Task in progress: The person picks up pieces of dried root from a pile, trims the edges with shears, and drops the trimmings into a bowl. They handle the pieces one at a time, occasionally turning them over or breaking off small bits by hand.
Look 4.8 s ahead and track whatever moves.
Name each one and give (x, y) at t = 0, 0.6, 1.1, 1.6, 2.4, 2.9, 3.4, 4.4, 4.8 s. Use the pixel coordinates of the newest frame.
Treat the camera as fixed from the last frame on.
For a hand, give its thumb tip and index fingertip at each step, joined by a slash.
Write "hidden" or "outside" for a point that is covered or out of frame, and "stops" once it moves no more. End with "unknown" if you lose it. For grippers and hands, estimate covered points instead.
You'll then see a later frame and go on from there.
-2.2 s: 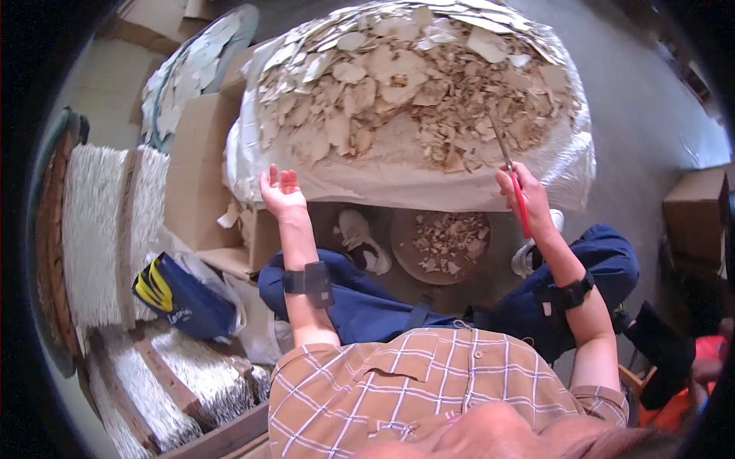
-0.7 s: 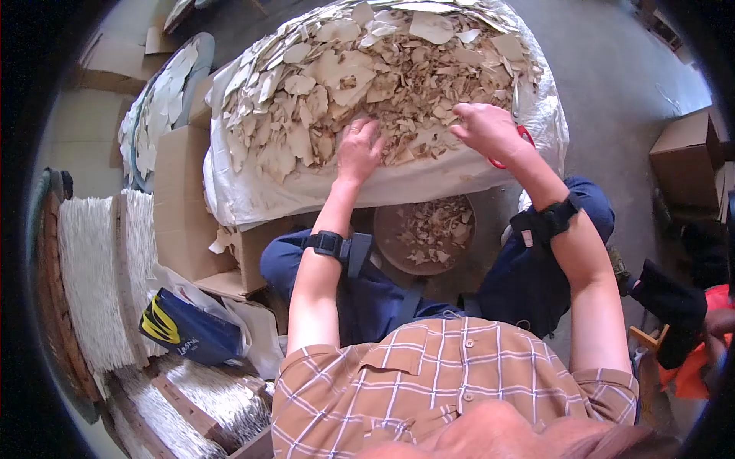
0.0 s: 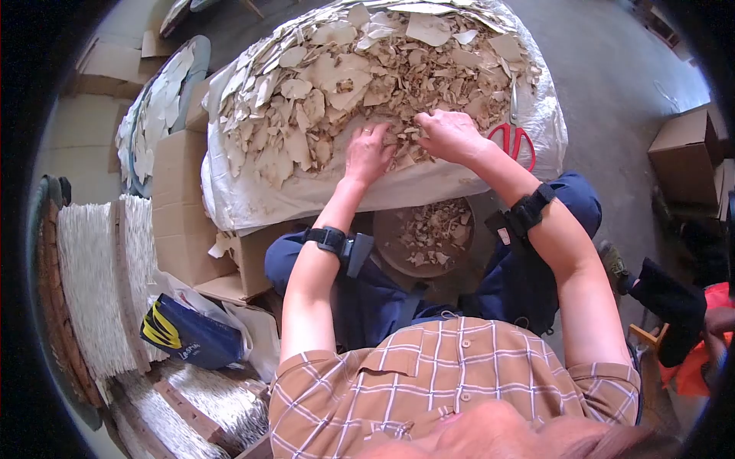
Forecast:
small pale oblong root slice: hidden (380, 149) (363, 149) (388, 170) (402, 165) (269, 167) hidden hidden hidden
long brown-spotted root slice: hidden hidden hidden hidden hidden hidden hidden (394, 117) (395, 136)
left hand: (392, 147)/(387, 124) (373, 139)/(372, 136) (354, 146)/(356, 143) (382, 158)/(384, 160) (386, 162)/(388, 148) (262, 178)/(266, 177) (306, 148)/(307, 144) (377, 129)/(376, 118) (390, 146)/(380, 130)
right hand: (427, 139)/(429, 128) (434, 150)/(417, 142) (426, 179)/(403, 169) (422, 178)/(402, 160) (410, 157)/(408, 164) (420, 180)/(420, 181) (444, 169)/(438, 160) (418, 124)/(415, 144) (414, 131)/(410, 134)

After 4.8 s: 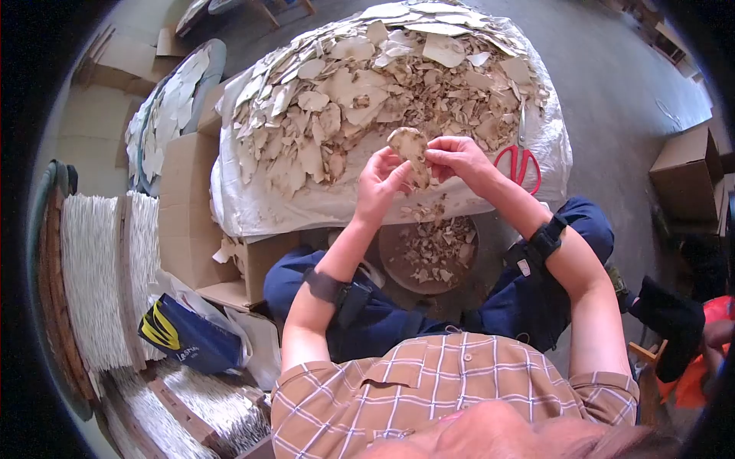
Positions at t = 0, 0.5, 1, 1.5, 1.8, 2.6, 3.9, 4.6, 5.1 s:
red-handled shears: (520, 146) (520, 146) (520, 146) (520, 146) (520, 146) (520, 146) (525, 144) (452, 173) (453, 184)
long brown-spotted root slice: (410, 154) (409, 166) (412, 169) (412, 166) (413, 169) (415, 167) (387, 175) (393, 169) (407, 181)
left hand: (405, 163)/(396, 147) (415, 167)/(415, 156) (423, 170)/(420, 164) (415, 164)/(417, 158) (421, 168)/(420, 162) (423, 172)/(427, 167) (389, 162)/(390, 156) (404, 164)/(406, 155) (417, 177)/(420, 167)
right hand: (428, 150)/(424, 152) (425, 161)/(423, 161) (429, 170)/(436, 166) (431, 160)/(427, 164) (428, 166)/(433, 163) (429, 162)/(427, 167) (523, 170)/(538, 148) (450, 192)/(454, 164) (446, 201)/(452, 171)

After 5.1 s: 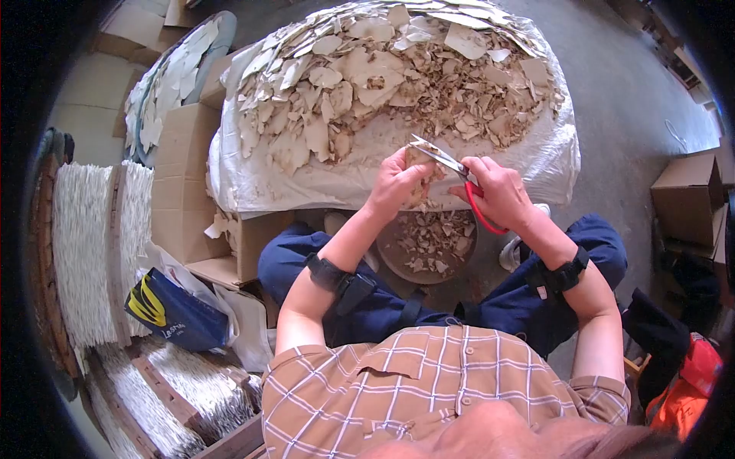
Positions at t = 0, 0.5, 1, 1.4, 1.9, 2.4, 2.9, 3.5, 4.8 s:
red-handled shears: (465, 176) (464, 174) (462, 178) (475, 147) (459, 164) (465, 171) (466, 170) (469, 177) (466, 181)
long brown-spotted root slice: (419, 168) (421, 160) (414, 155) (426, 158) (392, 140) (406, 141) (397, 130) (413, 134) (411, 151)
left hand: (430, 164)/(434, 155) (432, 166)/(435, 162) (417, 157)/(415, 157) (428, 171)/(432, 160) (405, 140)/(409, 139) (422, 151)/(426, 152) (410, 146)/(407, 145) (417, 159)/(420, 157) (421, 155)/(422, 151)
right hand: (458, 191)/(466, 162) (456, 187)/(466, 167) (454, 184)/(466, 174) (453, 166)/(455, 146) (441, 178)/(457, 144) (450, 179)/(466, 158) (454, 183)/(468, 158) (456, 196)/(468, 166) (453, 191)/(468, 174)

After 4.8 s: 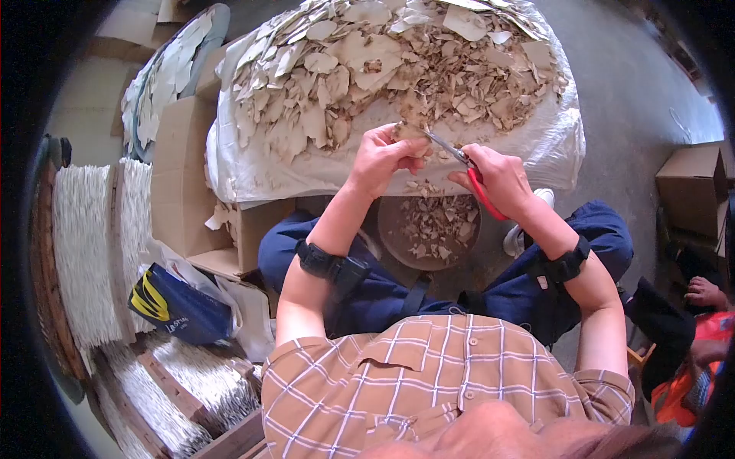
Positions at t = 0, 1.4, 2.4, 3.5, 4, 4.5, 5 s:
red-handled shears: (467, 164) (469, 168) (470, 166) (470, 170) (478, 151) (488, 132) (490, 133)
long brown-spotted root slice: (410, 134) (410, 128) (408, 144) (407, 148) (415, 153) (268, 148) hidden
left hand: (420, 138)/(421, 134) (420, 141)/(421, 141) (416, 156)/(418, 158) (412, 162)/(408, 166) (420, 166)/(427, 167) (271, 147)/(278, 150) (434, 159)/(429, 145)
right hand: (454, 176)/(470, 158) (453, 180)/(465, 163) (458, 181)/(471, 158) (463, 181)/(473, 161) (460, 170)/(466, 164) (465, 141)/(467, 132) (473, 139)/(475, 133)

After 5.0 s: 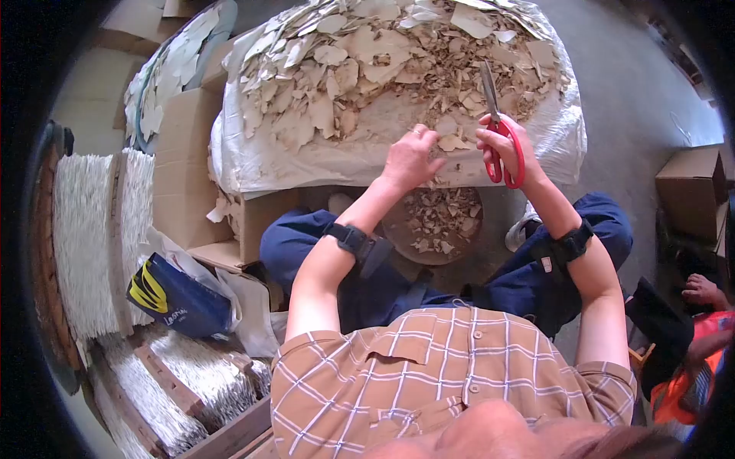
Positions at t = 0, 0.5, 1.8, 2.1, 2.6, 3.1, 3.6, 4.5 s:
red-handled shears: (496, 124) (494, 131) (558, 112) (573, 101) (571, 95) (573, 89) (564, 86) (590, 93)
left hand: (441, 149)/(436, 136) (419, 124)/(424, 123) (458, 177)/(468, 170) (449, 130)/(450, 114) (427, 141)/(432, 133) (442, 120)/(424, 95) (451, 169)/(456, 161) (458, 197)/(468, 189)
right hand: (480, 130)/(482, 124) (481, 138)/(484, 136) (539, 111)/(537, 111) (555, 99)/(551, 99) (555, 94)/(551, 92) (557, 84)/(554, 79) (547, 85)/(544, 80) (574, 87)/(568, 83)

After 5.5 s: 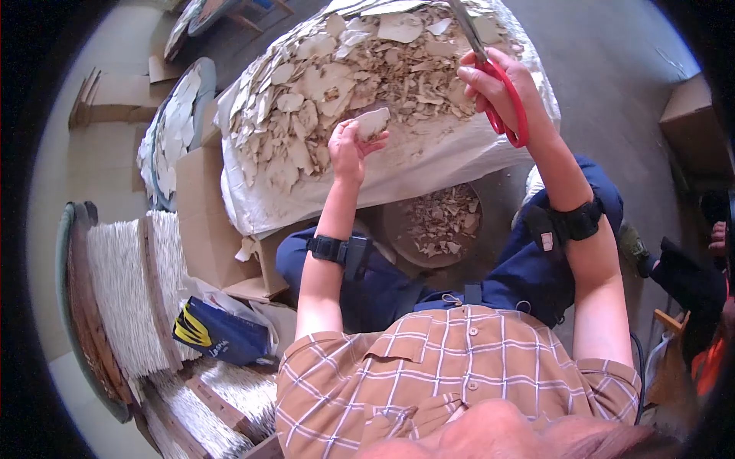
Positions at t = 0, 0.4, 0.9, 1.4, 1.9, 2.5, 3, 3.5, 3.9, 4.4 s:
red-handled shears: (486, 64) (427, 105) (407, 115) (399, 138) (409, 149) (416, 152) (421, 157) (409, 146) (407, 148) (429, 150)
broad dark-edged root slice: (371, 123) (395, 132) (346, 124) (348, 131) (361, 142) (373, 150) (370, 157) (342, 130) (358, 134) (355, 148)
left hand: (353, 123)/(359, 118) (373, 133)/(374, 125) (342, 125)/(339, 128) (350, 130)/(344, 122) (350, 136)/(358, 132) (365, 144)/(370, 139) (365, 150)/(372, 147) (341, 142)/(339, 134) (358, 142)/(354, 135) (354, 154)/(349, 144)
right hand: (464, 68)/(463, 64) (406, 127)/(414, 108) (381, 130)/(403, 111) (385, 157)/(398, 122) (396, 165)/(413, 143) (406, 165)/(421, 143) (414, 169)/(428, 151) (393, 158)/(410, 139) (392, 161)/(410, 141) (410, 155)/(429, 141)

